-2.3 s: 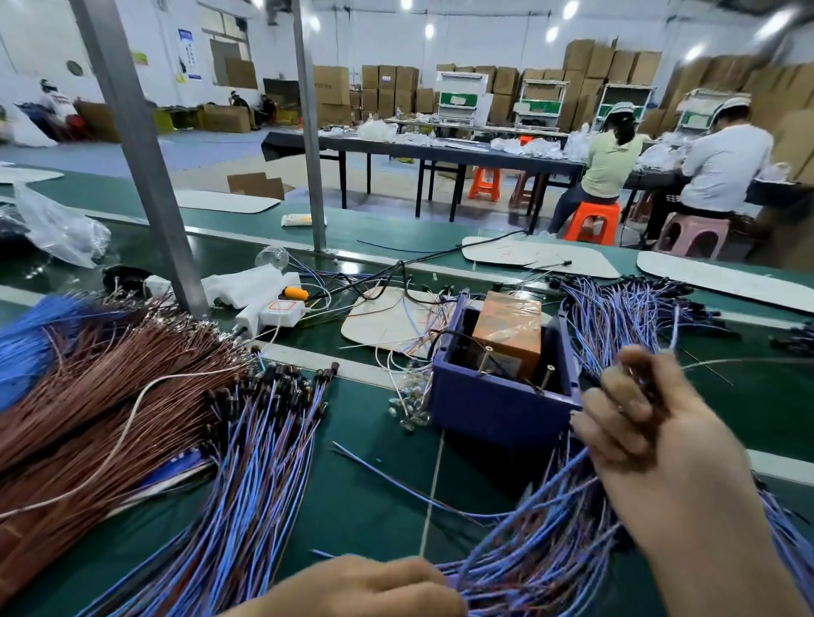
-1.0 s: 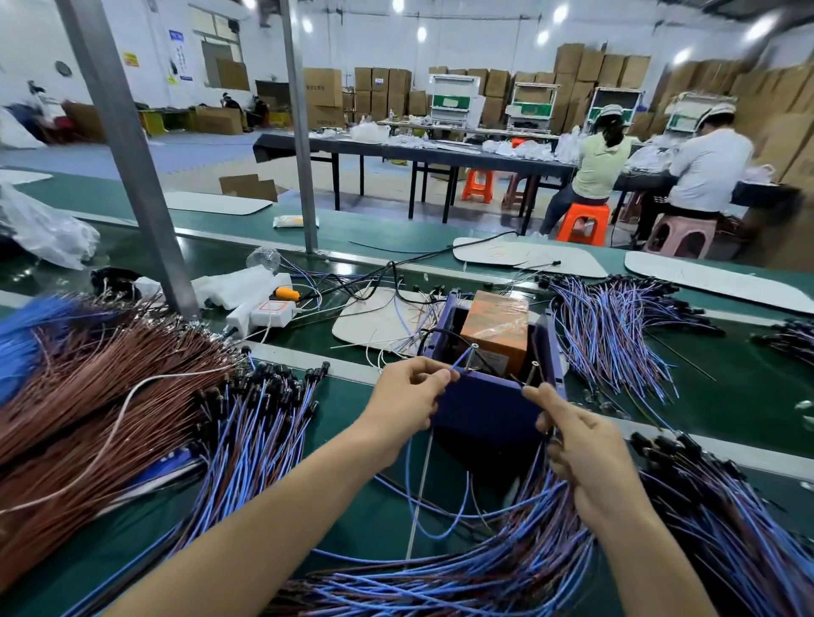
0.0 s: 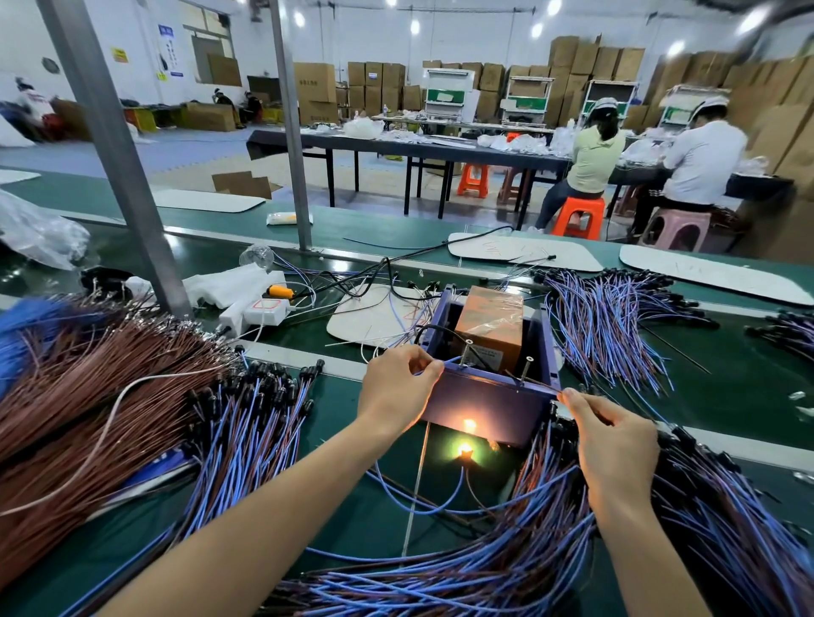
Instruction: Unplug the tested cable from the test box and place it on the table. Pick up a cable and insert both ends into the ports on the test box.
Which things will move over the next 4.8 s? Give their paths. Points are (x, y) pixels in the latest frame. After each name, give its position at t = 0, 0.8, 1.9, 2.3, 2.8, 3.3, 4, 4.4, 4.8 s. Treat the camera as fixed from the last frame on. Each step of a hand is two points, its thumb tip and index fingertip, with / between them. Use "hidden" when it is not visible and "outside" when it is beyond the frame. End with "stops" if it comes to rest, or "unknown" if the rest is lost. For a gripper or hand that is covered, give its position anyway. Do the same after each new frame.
blue and brown cable with black socket: (455, 496) (459, 502) (430, 462) hidden hidden hidden hidden hidden hidden
blue and brown cable with black socket: hidden hidden hidden hidden (288, 445) (487, 423) (498, 440) (467, 427) (481, 488)
left hand: (439, 356)/(437, 368) (493, 391)/(508, 382) (214, 293)/(222, 323) (312, 399)/(315, 383) (328, 360)/(327, 338) (513, 584)/(516, 599) (500, 387)/(512, 355) (462, 367)/(482, 360) (487, 401)/(504, 421)
right hand: (568, 386)/(566, 391) (492, 388)/(477, 387) (583, 493)/(548, 446) (544, 489)/(514, 452) (501, 477)/(478, 473) (505, 394)/(477, 375) (518, 398)/(501, 390) (465, 441)/(461, 438) (481, 389)/(467, 386)

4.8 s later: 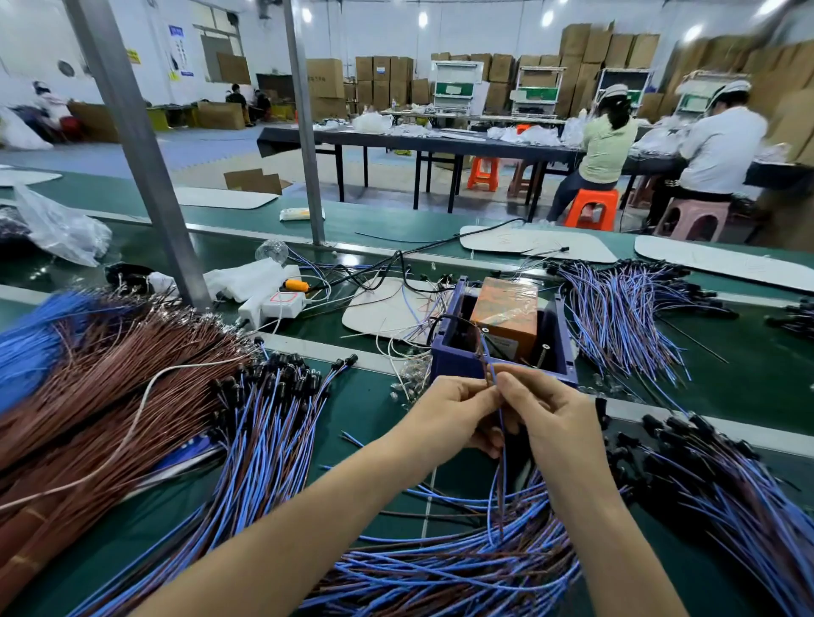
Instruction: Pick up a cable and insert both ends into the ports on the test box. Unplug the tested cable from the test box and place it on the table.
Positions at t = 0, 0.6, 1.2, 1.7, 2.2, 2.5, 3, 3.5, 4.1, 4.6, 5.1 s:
blue and brown cable with black socket: (500, 471) (480, 498) (489, 483) (491, 482) (492, 485) (428, 388) (353, 371) (468, 466) hidden hidden hidden
blue and brown cable with black socket: hidden hidden hidden hidden hidden hidden hidden hidden (307, 446) (489, 303) (488, 424)
left hand: (504, 387)/(521, 406) (455, 350)/(470, 386) (442, 349)/(453, 386) (441, 342)/(451, 379) (483, 388)/(504, 397) (365, 333)/(392, 336) unknown
right hand: (498, 374)/(485, 372) (568, 374)/(565, 376) (564, 363)/(564, 366) (559, 364)/(560, 365) (480, 397)/(484, 396) (420, 455)/(413, 408) (465, 455)/(457, 467) (599, 448)/(582, 427) (593, 456)/(571, 440) (465, 342)/(426, 348) (639, 332)/(589, 318)

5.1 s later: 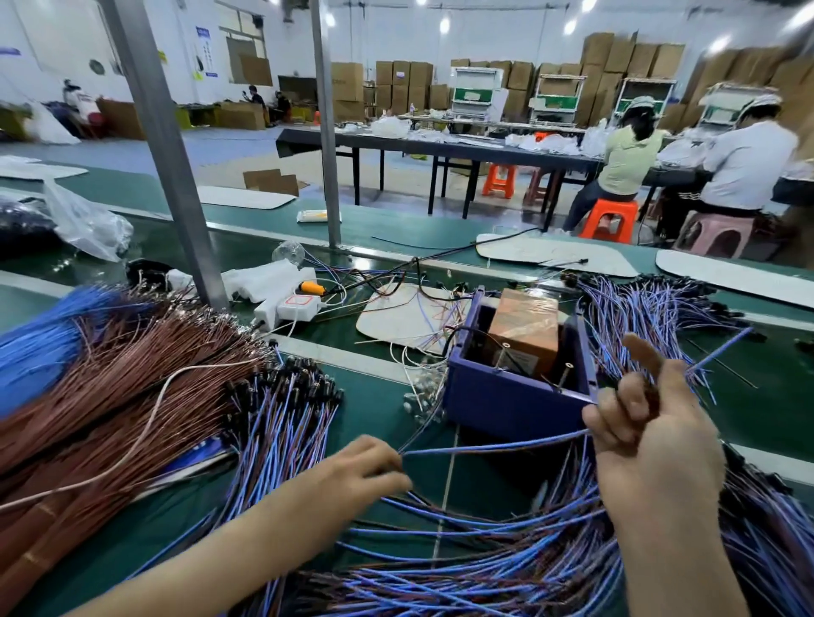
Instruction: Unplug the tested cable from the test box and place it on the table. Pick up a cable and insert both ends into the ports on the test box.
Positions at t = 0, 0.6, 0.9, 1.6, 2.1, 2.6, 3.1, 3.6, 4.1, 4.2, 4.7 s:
blue and brown cable with black socket: (509, 445) (447, 481) (448, 485) (506, 490) (499, 489) (504, 503) (465, 417) hidden hidden hidden hidden
blue and brown cable with black socket: hidden hidden hidden hidden hidden hidden (383, 470) (408, 439) (459, 384) (513, 450) (506, 533)
left hand: (359, 487)/(415, 479) (475, 386)/(472, 373) (492, 396)/(480, 392) (488, 357)/(492, 358) (492, 363)/(495, 362) (506, 359)/(516, 360) (293, 394)/(301, 386) (395, 438)/(391, 426) (442, 406)/(449, 413) (478, 466)/(486, 475) (374, 544)/(395, 552)
right hand: (674, 357)/(621, 341) (475, 412)/(454, 481) (497, 417)/(491, 414) (590, 387)/(589, 392) (583, 389)/(586, 396) (502, 431)/(488, 405) (617, 453)/(610, 422) (555, 477)/(536, 457) (518, 445)/(513, 380) (522, 435)/(511, 373) (610, 434)/(578, 436)

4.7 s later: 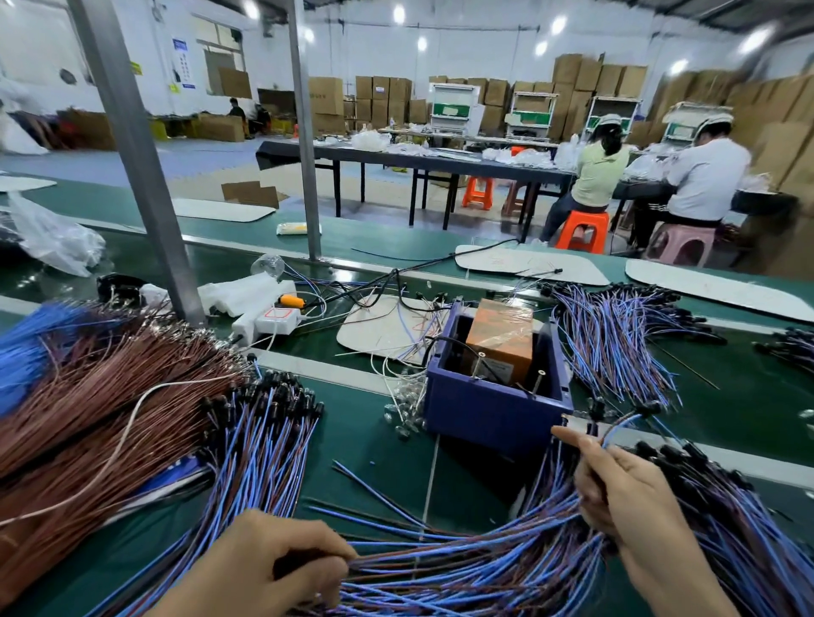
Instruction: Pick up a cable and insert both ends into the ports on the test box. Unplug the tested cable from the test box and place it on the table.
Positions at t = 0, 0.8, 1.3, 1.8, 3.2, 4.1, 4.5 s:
blue and brown cable with black socket: (483, 539) (515, 489) (502, 503) (501, 500) hidden hidden hidden
blue and brown cable with black socket: hidden hidden hidden hidden hidden (304, 473) (469, 408)
left hand: (353, 557)/(374, 563) (490, 412)/(480, 404) (481, 383)/(486, 391) (469, 377)/(474, 388) (386, 417)/(415, 476) (354, 412)/(350, 412) (516, 476)/(526, 467)
right hand: (581, 438)/(552, 441) (489, 423)/(484, 421) (544, 420)/(537, 429) (563, 411)/(551, 413) (456, 483)/(421, 474) (401, 472)/(395, 493) (456, 436)/(424, 402)

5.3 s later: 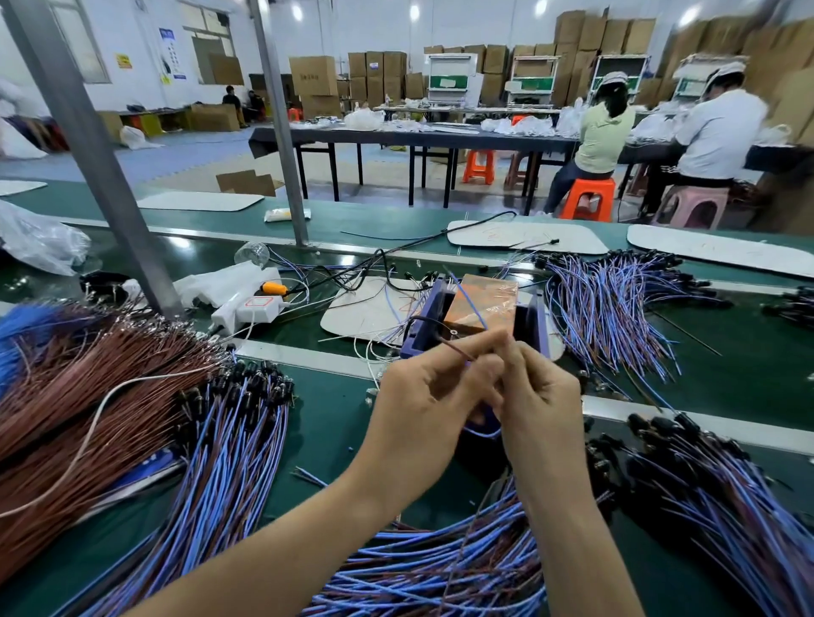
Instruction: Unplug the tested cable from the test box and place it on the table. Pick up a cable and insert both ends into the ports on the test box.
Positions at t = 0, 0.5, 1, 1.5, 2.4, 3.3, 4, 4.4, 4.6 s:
blue and brown cable with black socket: (483, 433) (502, 452) (483, 463) (481, 464) (393, 406) hidden hidden hidden hidden
blue and brown cable with black socket: hidden hidden hidden hidden hidden hidden (406, 458) (482, 490) (446, 424)
left hand: (507, 360)/(512, 330) (413, 344)/(438, 334) (437, 351)/(447, 376) (446, 358)/(457, 373) (253, 328)/(266, 338) (271, 412)/(258, 402) (411, 576)/(440, 572) (385, 503)/(431, 485) (443, 381)/(458, 353)
right hand: (499, 332)/(471, 374) (539, 363)/(526, 363) (562, 374)/(559, 386) (555, 372)/(552, 381) (519, 496)/(518, 501) (487, 494)/(475, 452) (422, 441)/(376, 448) (487, 460)/(462, 438) (439, 463)/(420, 444)

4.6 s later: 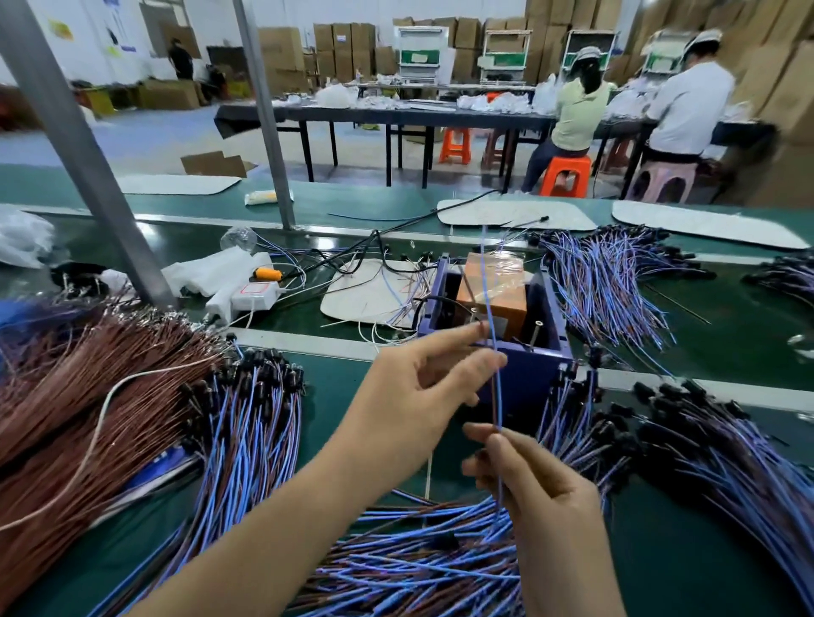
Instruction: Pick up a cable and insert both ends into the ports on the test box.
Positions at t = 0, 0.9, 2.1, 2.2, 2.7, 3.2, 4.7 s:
blue and brown cable with black socket: (497, 401) (547, 360) (449, 402) (462, 390) (470, 409) (488, 443) (561, 457)
left hand: (498, 357)/(505, 329) (551, 264)/(573, 267) (361, 310)/(387, 292) (364, 315)/(388, 300) (456, 320)/(469, 336) (499, 354)/(512, 339) (450, 337)/(457, 330)
right hand: (488, 439)/(469, 422) (573, 281)/(553, 264) (498, 426)/(497, 446) (509, 429)/(503, 450) (496, 451)/(502, 467) (500, 372)/(490, 358) (568, 350)/(555, 365)

